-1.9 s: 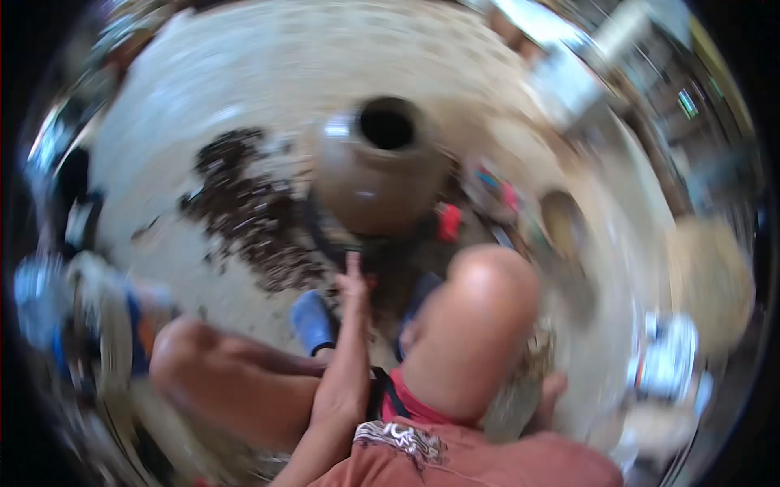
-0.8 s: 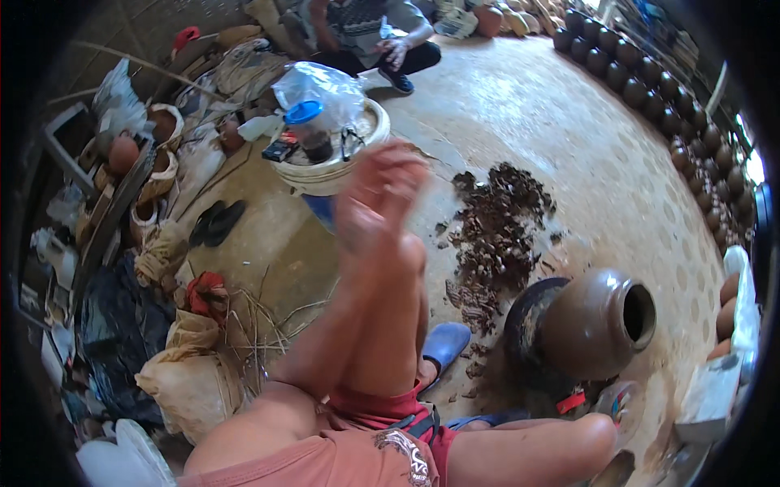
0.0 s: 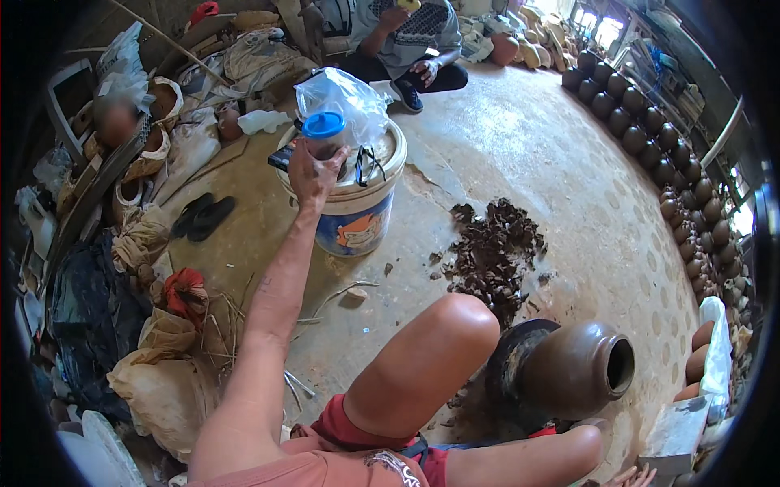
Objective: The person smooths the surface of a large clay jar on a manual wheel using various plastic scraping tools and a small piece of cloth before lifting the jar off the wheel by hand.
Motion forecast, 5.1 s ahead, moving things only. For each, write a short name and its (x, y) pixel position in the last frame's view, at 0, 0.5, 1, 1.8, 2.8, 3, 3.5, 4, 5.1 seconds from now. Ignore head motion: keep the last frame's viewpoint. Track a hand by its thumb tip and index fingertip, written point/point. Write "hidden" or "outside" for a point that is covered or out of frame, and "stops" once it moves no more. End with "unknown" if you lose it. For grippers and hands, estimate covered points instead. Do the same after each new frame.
clear plastic mug: (324, 144) (311, 158) (442, 278) (482, 356) (634, 460) (658, 474) hidden (651, 466) (452, 329)
blue mug lid: (323, 124) (300, 124) (463, 249) (495, 373) (662, 273) (663, 276) (665, 269) (668, 311) (487, 311)
left hand: (348, 149)/(316, 141) (327, 163)/(306, 141) (467, 308)/(443, 237) (502, 391)/(505, 320) unknown
right hand: (641, 459)/(649, 464) (692, 402)/(714, 383) (516, 354)/(557, 229) (467, 416)/(495, 300) (681, 306)/(663, 226) (679, 305)/(665, 231) (673, 302)/(659, 231) (684, 315)/(670, 237) (525, 421)/(583, 248)

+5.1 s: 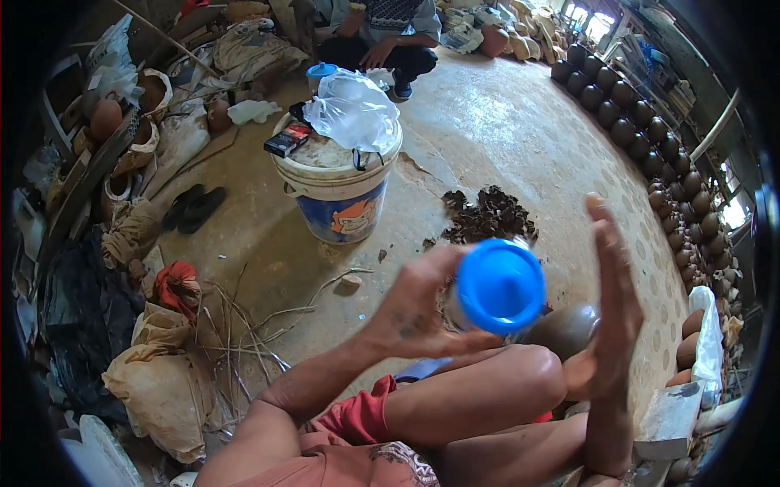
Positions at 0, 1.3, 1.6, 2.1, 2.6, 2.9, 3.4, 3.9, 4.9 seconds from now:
clear plastic mug: (464, 307) (372, 143) hidden hidden hidden hidden hidden hidden hidden
blue mug lid: (501, 286) (368, 121) hidden hidden hidden hidden hidden hidden hidden
large clay jar: (567, 331) (567, 331) (567, 331) (567, 331) (563, 334) (562, 336) (556, 335) (552, 338) (564, 344)
black manual pottery wheel: hidden (503, 372) (503, 372) (503, 372) (508, 370) (515, 385) (509, 382) (516, 386) (516, 404)
small pale curved plastic scraper: hidden (505, 463) (505, 463) (505, 463) (505, 463) (502, 465) (584, 443) (596, 425) (622, 374)
left hand: (493, 337)/(485, 253) (401, 143)/(394, 118) (534, 219)/(535, 185) (486, 322)/(466, 318) (478, 327)/(472, 337) (476, 337)/(469, 344) (472, 338)/(467, 339) (470, 332)/(464, 333) (504, 306)/(499, 303)
right hand: (547, 388)/(590, 224) (639, 469)/(649, 466) (454, 481)/(459, 480) (513, 481)/(514, 482) (490, 463)/(493, 457) (491, 469)/(494, 465) (569, 453)/(573, 450) (568, 429)/(567, 425) (601, 388)/(612, 374)

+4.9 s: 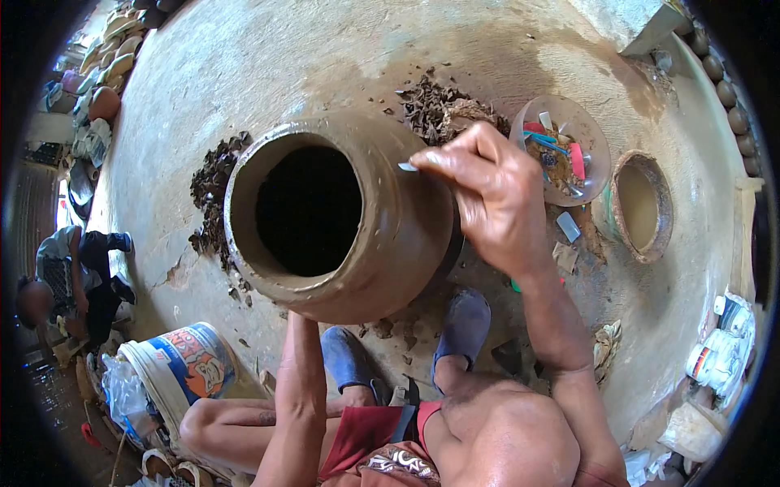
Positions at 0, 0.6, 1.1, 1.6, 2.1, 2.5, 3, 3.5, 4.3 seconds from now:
large clay jar: (338, 217) (333, 217) (333, 217) (336, 213) (337, 214) (319, 216) (319, 214) (324, 215) (329, 216)
black manual pottery wheel: (448, 252) (436, 267) (427, 272) (440, 267) (442, 278) (420, 286) (421, 287) (421, 289) (390, 300)
small pale curved plastic scraper: (408, 167) (399, 176) (406, 208) (402, 216) (402, 231) (383, 233) (374, 222) (392, 235) (372, 278)
left hand: (292, 252)/(294, 247) (287, 244)/(289, 238) (289, 245)/(290, 238) (375, 290)/(382, 286) (378, 290)/(391, 283) (351, 279)/(360, 270) (368, 286)/(380, 281) (369, 289)/(383, 283) (322, 265)/(339, 257)
right hand: (447, 188)/(419, 159) (437, 184)/(406, 165) (451, 204)/(419, 188) (444, 214)/(415, 193) (437, 237)/(416, 217) (439, 229)/(403, 213) (415, 231)/(391, 205) (435, 234)/(403, 215) (412, 269)/(384, 257)

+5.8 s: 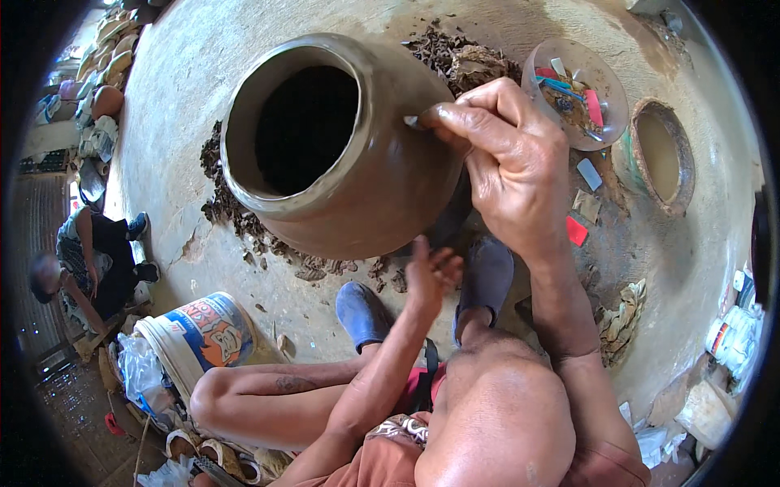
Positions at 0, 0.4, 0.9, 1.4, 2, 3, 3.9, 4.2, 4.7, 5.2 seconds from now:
large clay jar: (339, 147) (329, 148) (328, 150) (318, 151) (334, 152) (321, 155) (307, 161) stops
black manual pottery wheel: (447, 219) (430, 231) (413, 240) (407, 241) (453, 137) (448, 151) (434, 150) stops
small pale curved plastic scraper: (413, 122) (391, 150) (379, 180) (375, 166) (388, 174) (403, 188) (404, 189) (409, 183) (420, 175) (419, 186)
left hand: (406, 234)/(431, 239) (382, 236)/(403, 233) (382, 232)/(405, 227) (378, 228)/(384, 223) (410, 234)/(424, 231) (402, 235)/(411, 226) (387, 236)/(395, 229) (343, 214)/(350, 205) (348, 223)/(359, 218) (361, 230)/(376, 222)
right hand: (462, 128)/(438, 110) (438, 179)/(410, 150) (425, 199)/(394, 177) (427, 186)/(395, 165) (436, 194)/(402, 167) (436, 219)/(417, 189) (436, 207)/(422, 185) (437, 207)/(426, 180) (443, 199)/(434, 173) (441, 209)/(432, 186)

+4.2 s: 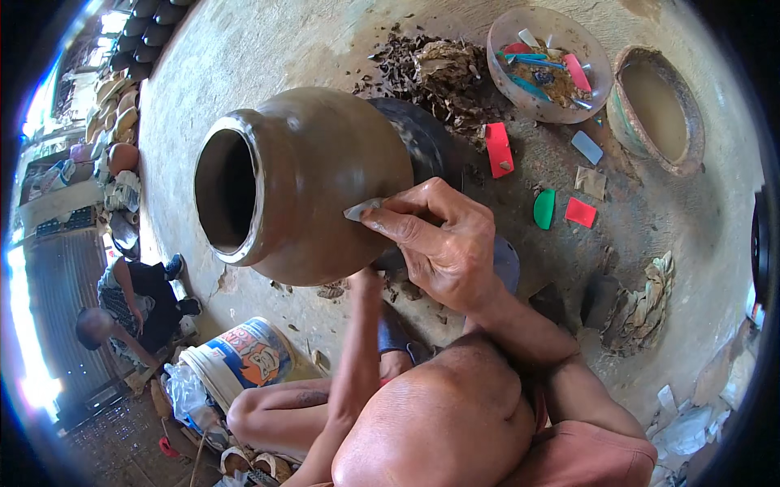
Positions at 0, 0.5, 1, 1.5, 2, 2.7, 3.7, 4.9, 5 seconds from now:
large clay jar: (306, 186) (302, 191) (308, 191) (298, 193) (300, 192) (316, 183) (320, 181) (323, 181) (314, 182)
black manual pottery wheel: (427, 152) (424, 152) (426, 156) (423, 162) (426, 164) (430, 140) (441, 148) (444, 159) (431, 203)
small pale curved plastic scraper: (357, 212) (368, 202) (372, 210) (375, 209) (381, 211) (356, 194) (337, 215) (346, 251) (376, 155)
left hand: (350, 232)/(360, 221) (357, 240)/(370, 233) (370, 245)/(385, 234) (377, 244)/(390, 235) (388, 250)/(402, 242) (331, 244)/(348, 227) (329, 234)/(346, 221) (373, 242)/(384, 231) (344, 240)/(354, 227)
right hand: (394, 226)/(365, 209) (399, 218)/(377, 199) (403, 226)/(379, 210) (412, 228)/(390, 204) (415, 224)/(393, 209) (396, 199)/(367, 187) (383, 233)/(350, 209) (390, 238)/(366, 224) (409, 166)/(393, 146)

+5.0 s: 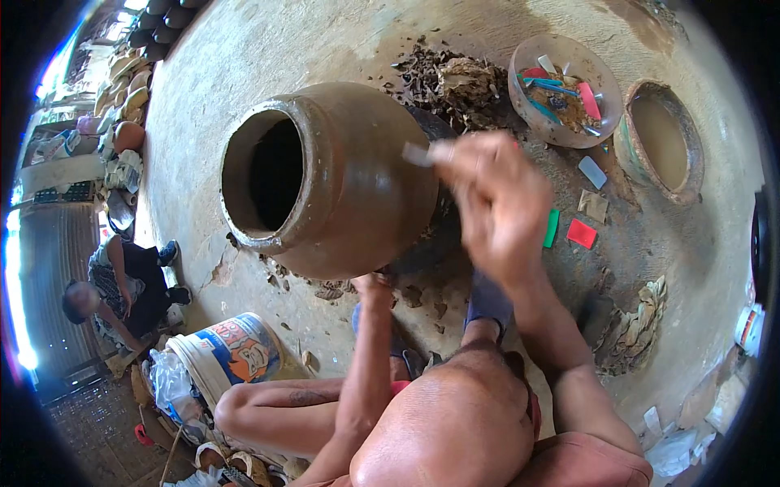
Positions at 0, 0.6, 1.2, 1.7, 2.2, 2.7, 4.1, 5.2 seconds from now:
large clay jar: (330, 180) (320, 186) (326, 180) (321, 182) (328, 179) (322, 181) (313, 178) (311, 192)
black manual pottery wheel: (442, 213) (430, 210) (431, 214) (439, 154) (450, 154) (430, 221) (440, 161) (425, 169)
small pale curved plastic scraper: (417, 155) (426, 157) (435, 167) (419, 183) (420, 185) (452, 141) (437, 188) (415, 207)
left hand: (354, 241)/(365, 229) (405, 266)/(432, 270) (400, 256)/(418, 253) (395, 252)/(417, 247) (374, 241)/(402, 237) (327, 225)/(349, 218) (391, 251)/(410, 249) (342, 238)/(360, 233)
right hand: (446, 169)/(435, 149) (449, 165)/(440, 153) (458, 181)/(452, 165) (448, 203)/(440, 181) (444, 207)/(434, 184) (466, 154)/(461, 143) (457, 203)/(448, 191) (442, 222)/(431, 202)

